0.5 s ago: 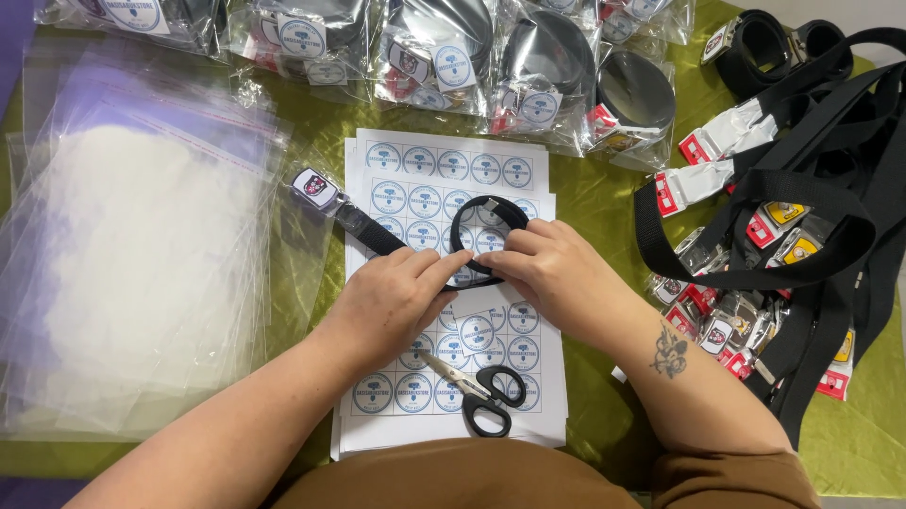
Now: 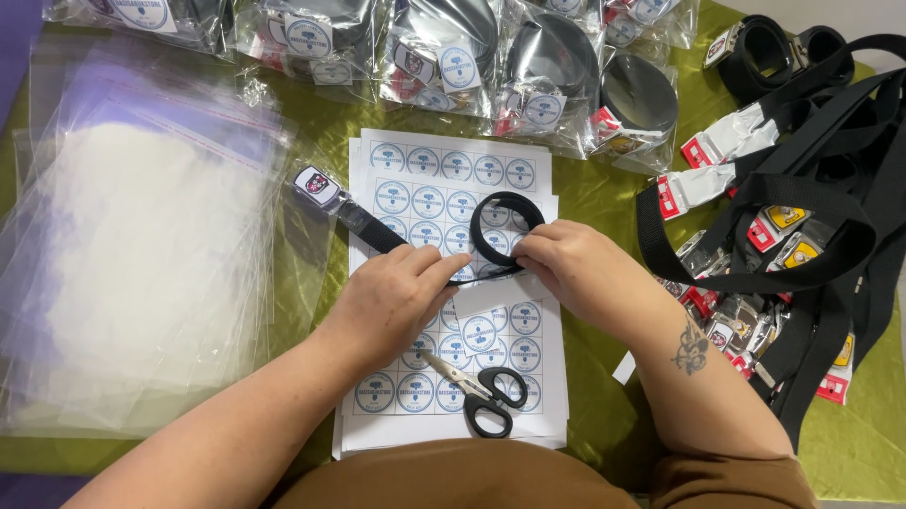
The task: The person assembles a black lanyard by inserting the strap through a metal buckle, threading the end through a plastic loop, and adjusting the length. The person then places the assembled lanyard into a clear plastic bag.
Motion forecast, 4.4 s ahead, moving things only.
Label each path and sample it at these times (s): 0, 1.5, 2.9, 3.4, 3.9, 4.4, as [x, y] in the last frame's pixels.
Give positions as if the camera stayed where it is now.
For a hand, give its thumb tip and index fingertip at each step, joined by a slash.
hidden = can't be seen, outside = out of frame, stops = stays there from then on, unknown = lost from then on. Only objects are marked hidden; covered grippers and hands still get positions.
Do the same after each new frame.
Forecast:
black strap with metal buckle: [481, 243] [489, 243] [487, 248] [490, 256] [474, 223] [457, 226]
left hand: [450, 284]/[460, 259] [417, 262]/[433, 254] [437, 270]/[453, 249] [435, 266]/[450, 240] [436, 268]/[449, 237] [453, 288]/[439, 255]
right hand: [524, 261]/[517, 257] [546, 255]/[534, 253] [520, 224]/[504, 217] [500, 244]/[492, 239] [478, 263]/[473, 249] [489, 258]/[473, 246]

